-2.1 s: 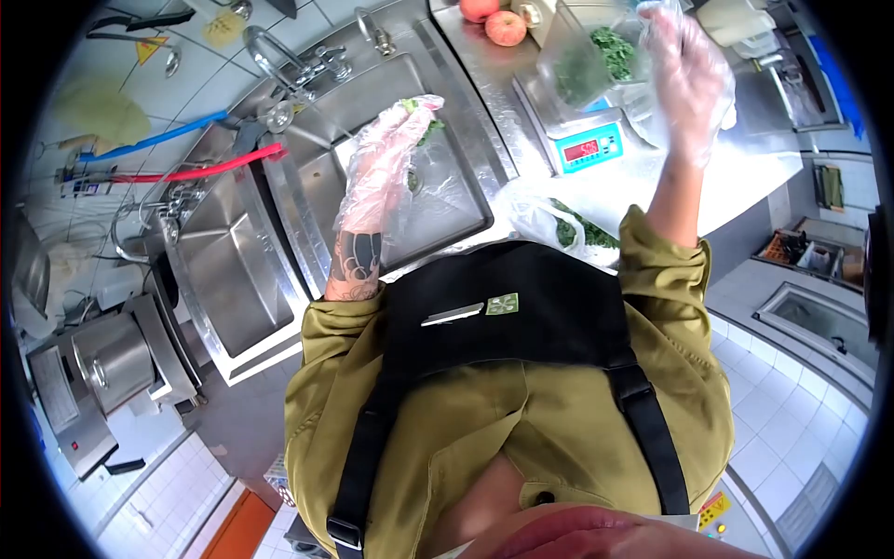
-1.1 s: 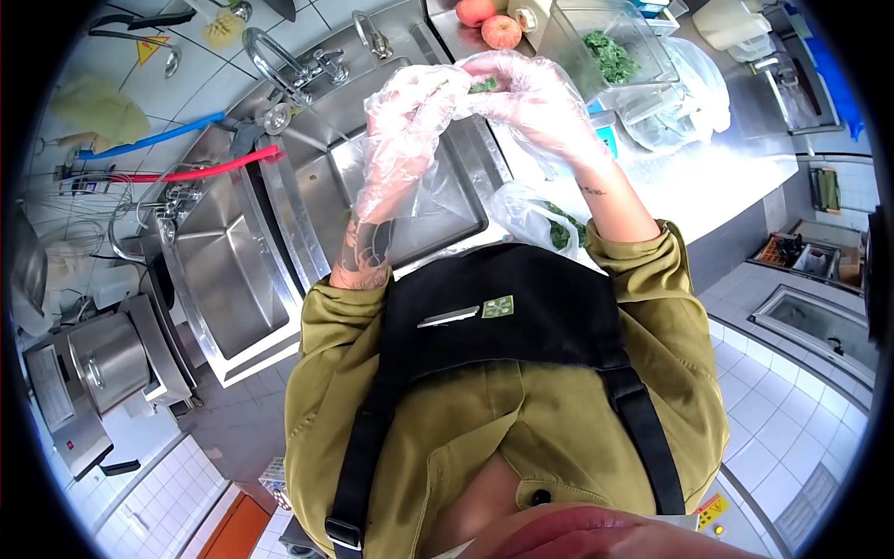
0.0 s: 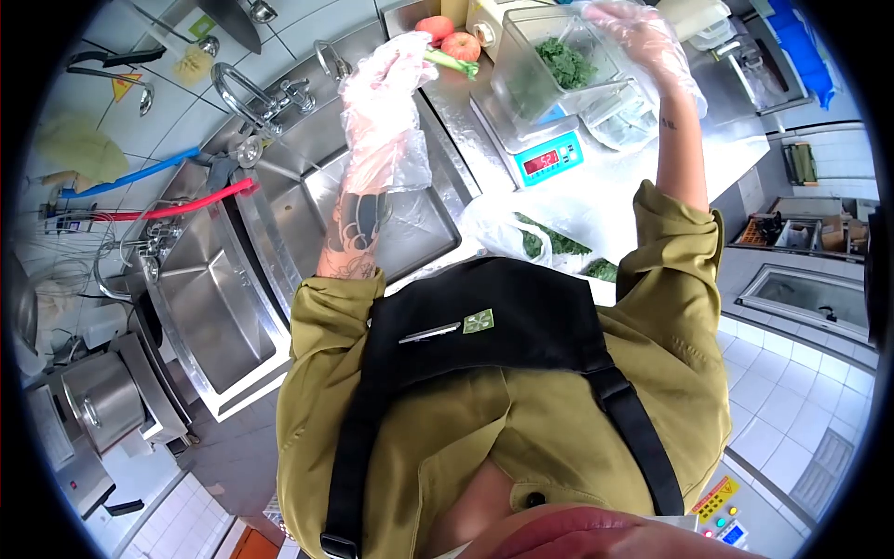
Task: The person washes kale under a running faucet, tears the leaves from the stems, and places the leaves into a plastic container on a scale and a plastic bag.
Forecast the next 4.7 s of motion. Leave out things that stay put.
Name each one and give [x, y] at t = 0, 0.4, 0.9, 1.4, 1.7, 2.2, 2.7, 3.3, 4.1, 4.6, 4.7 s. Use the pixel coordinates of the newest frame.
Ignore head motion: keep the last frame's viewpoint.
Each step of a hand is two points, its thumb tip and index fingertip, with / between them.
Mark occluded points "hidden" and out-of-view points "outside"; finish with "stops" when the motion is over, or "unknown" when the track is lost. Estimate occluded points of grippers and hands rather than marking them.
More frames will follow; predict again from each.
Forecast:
kale stalk with a short pale stem: [450, 61] [505, 37] [369, 154] hidden hidden hidden hidden hidden hidden hidden hidden
curly kale stalk: hidden hidden hidden hidden [530, 247] [543, 240] [487, 192] [287, 155] [294, 141] [285, 143] [287, 139]
white plastic produce bag: [531, 238] [531, 238] [531, 238] [550, 244] [560, 256] [554, 250] [547, 231] hidden hidden hidden hidden
left hand: [415, 54]/[419, 39] [485, 36]/[491, 20] [355, 146]/[348, 138] [514, 245]/[515, 234] [513, 270]/[507, 261] [515, 240]/[518, 232] [479, 220]/[477, 210] [288, 169]/[280, 166] [278, 146]/[288, 145] [267, 143]/[287, 135] [273, 143]/[287, 136]
right hand: [593, 19]/outside [527, 60]/[527, 32] [607, 41]/[604, 19] [571, 223]/[571, 223] [531, 232]/[542, 215] [564, 216]/[566, 210] [565, 193]/[567, 194] [288, 152]/[291, 156] [290, 133]/[297, 135] [280, 141]/[287, 142] [283, 130]/[289, 133]

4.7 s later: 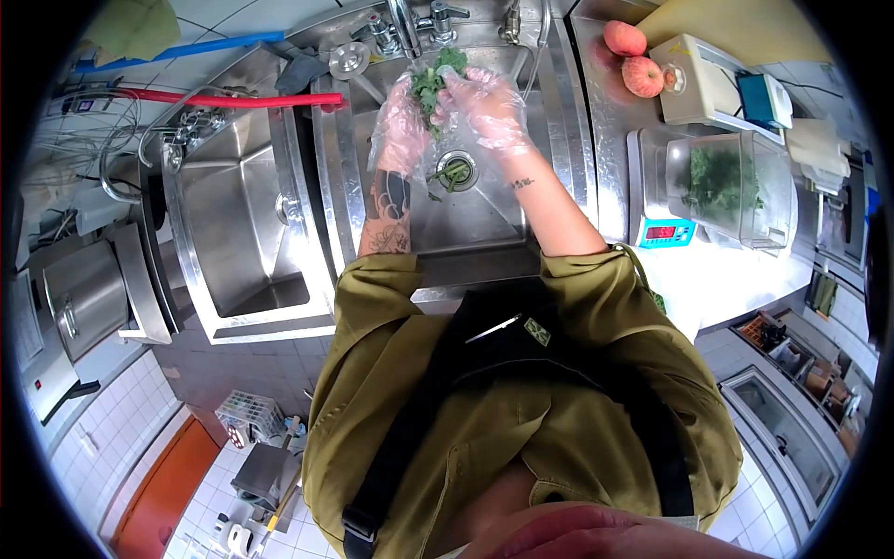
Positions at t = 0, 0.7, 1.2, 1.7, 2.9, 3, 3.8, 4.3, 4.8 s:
curly kale stalk: [434, 84] [413, 79] [464, 87] [517, 104] [535, 50] [517, 63] [548, 195] [569, 206] [622, 197]
left hand: [408, 77]/[431, 76] [378, 86]/[396, 77] [446, 79]/[462, 81] [505, 103]/[497, 98] [517, 47]/[537, 59] [500, 65]/[509, 67] [556, 202]/[543, 200] [582, 185]/[575, 184] [621, 161]/[622, 156]
right hand: [444, 76]/[443, 80] [471, 77]/[466, 72] [533, 155]/[521, 145] [593, 194]/[579, 181] [610, 194]/[595, 181] [620, 195]/[604, 181] [554, 199]/[561, 180] [564, 229]/[565, 206] [632, 221]/[638, 208]

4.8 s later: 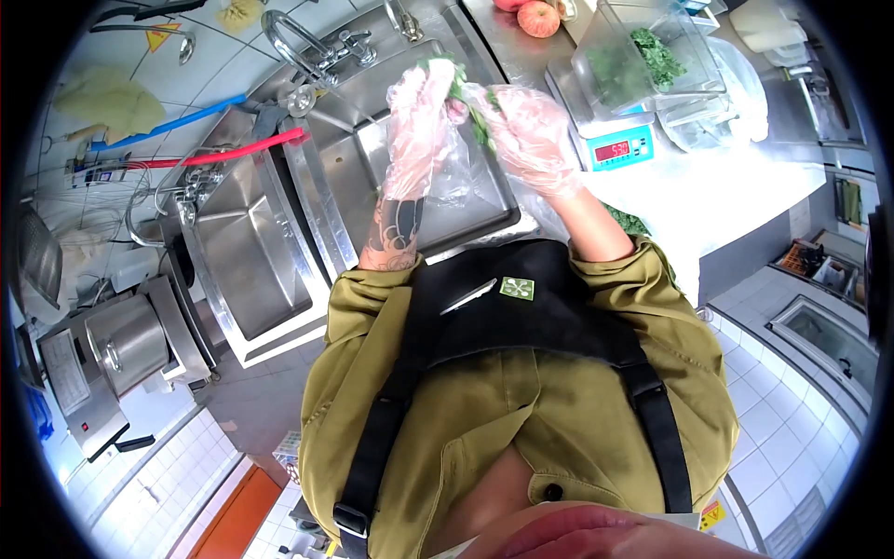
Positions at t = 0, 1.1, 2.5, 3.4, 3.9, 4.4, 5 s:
curly kale stalk: [464, 98] [699, 38] [728, 36] [724, 40] [661, 24] [444, 163] hidden
large curly kale stalk: hidden [637, 233] [637, 233] [637, 233] [637, 233] [637, 233] [621, 214]
white plastic produce bag: [645, 228] [645, 228] [645, 228] [645, 228] [645, 228] [645, 228] [607, 228]
left hand: [442, 71]/[451, 68] [690, 18]/[685, 27] [698, 4]/[695, 11] outside/[695, 8] outside [453, 121]/[441, 102] [590, 207]/[599, 187]
right hand: [485, 113]/[484, 100] [712, 16]/[722, 1] [720, 29]/[718, 7] [705, 53]/[723, 21] [730, 28]/[718, 10] [744, 87]/[748, 64] [631, 221]/[641, 207]

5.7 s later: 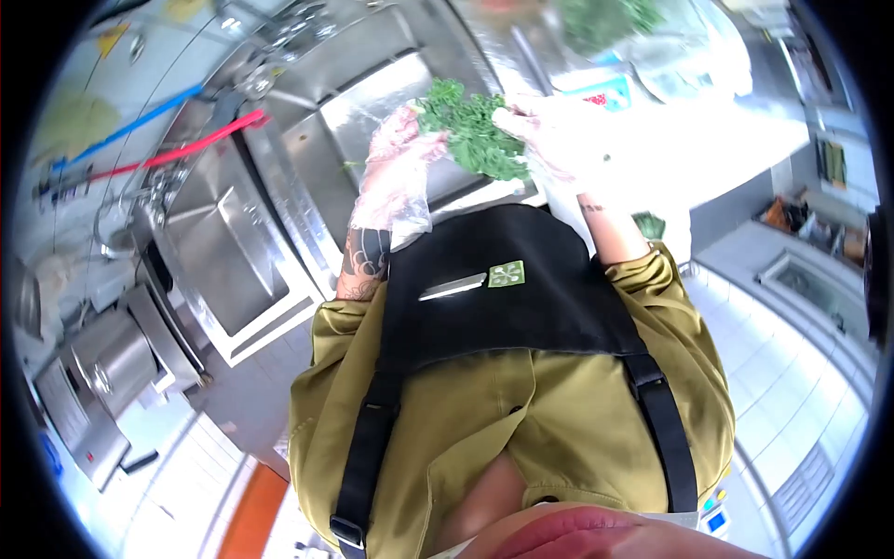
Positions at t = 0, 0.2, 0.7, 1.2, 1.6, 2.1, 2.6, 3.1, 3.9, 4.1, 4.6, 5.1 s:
large curly kale stalk: [472, 130] [350, 114] [302, 87] [311, 82] [306, 96] [286, 119] [292, 121] [300, 123] [297, 104] [300, 80] [311, 69] [288, 73]
small torn kale piece: hidden hidden hidden hidden [317, 56] [294, 74] [387, 37] [373, 25] [423, 110] [521, 68] hidden hidden
left hand: [413, 129]/[418, 114] [336, 117]/[326, 103] [300, 90]/[306, 89] [300, 78]/[301, 78] [296, 92]/[299, 92] [273, 115]/[272, 114] [277, 118]/[275, 121] [279, 122]/[279, 120] [282, 96]/[289, 98] [287, 75]/[284, 79] [291, 63]/[290, 72] [279, 78]/[277, 77]
right hand: [500, 118]/[499, 119] [369, 103]/[371, 91] [300, 97]/[308, 79] [309, 71]/[314, 66] [311, 65]/[314, 69] [300, 57]/[288, 71] [375, 34]/[372, 40] [382, 12]/[368, 18] [415, 121]/[419, 112] [493, 71]/[493, 49] outside [293, 66]/[301, 71]

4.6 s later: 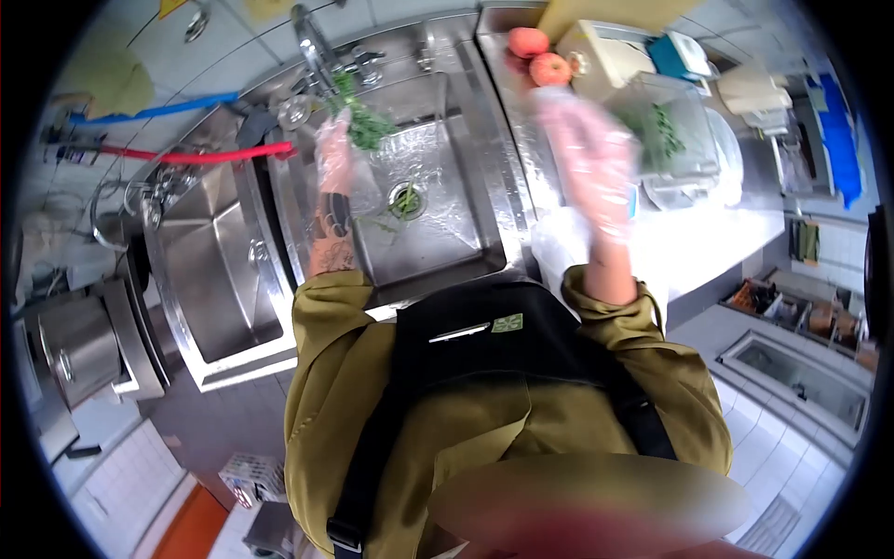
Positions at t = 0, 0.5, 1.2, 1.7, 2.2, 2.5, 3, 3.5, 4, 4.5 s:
large curly kale stalk: [360, 120] [337, 117] [330, 122] [365, 102] [345, 131] [364, 138] [398, 153] [428, 113] [426, 81] [438, 90]
left hand: [345, 109]/[336, 115] [324, 118]/[320, 115] [326, 130]/[328, 123] [348, 111]/[348, 112] [342, 137]/[332, 125] [358, 152]/[346, 121] [408, 170]/[390, 139] [408, 110]/[417, 104] [409, 82]/[408, 79] [417, 90]/[418, 85]
right hand: [547, 114]/[551, 106] [349, 115]/[351, 120] [366, 100]/[355, 110] [383, 109]/[382, 99] [381, 169]/[380, 152] [371, 112]/[378, 105] [399, 116]/[391, 123] [464, 75]/[451, 97] [525, 109]/[495, 122] [514, 107]/[484, 123]

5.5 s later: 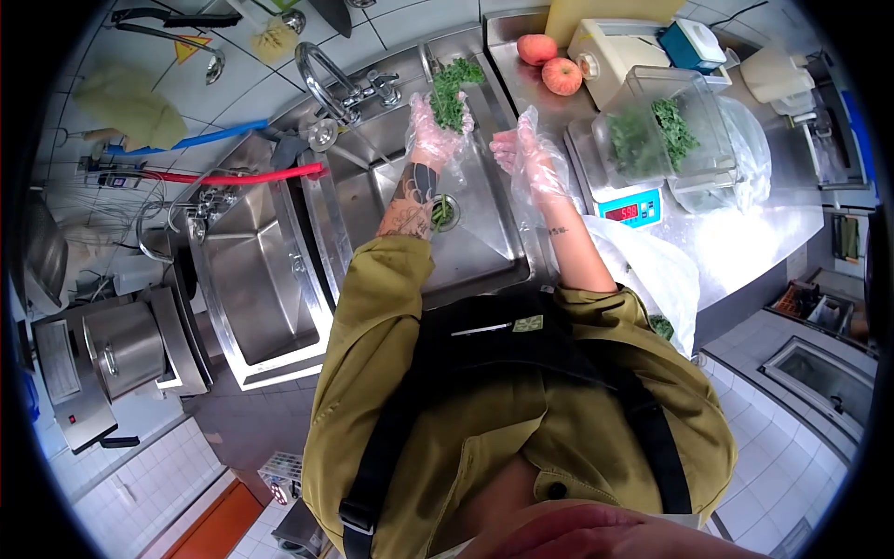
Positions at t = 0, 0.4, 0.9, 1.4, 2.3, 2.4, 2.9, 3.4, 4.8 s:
large curly kale stalk: [451, 92] [450, 124] [429, 140] [427, 121] [460, 188] [453, 195] [456, 214] [401, 221] [701, 80]
left hand: [412, 95]/[449, 87] [412, 122]/[446, 117] [394, 146]/[425, 137] [394, 126]/[421, 115] [450, 192]/[442, 169] [442, 195]/[435, 173] [456, 198]/[458, 185] [396, 202]/[403, 188] [705, 41]/[691, 53]
right hand: [523, 120]/[494, 138] [519, 122]/[491, 141] [521, 124]/[492, 142] [522, 123]/[493, 143] [464, 163]/[472, 125] [451, 181]/[447, 151] [454, 176]/[465, 179] [715, 123]/[718, 95] [753, 98]/[758, 80]

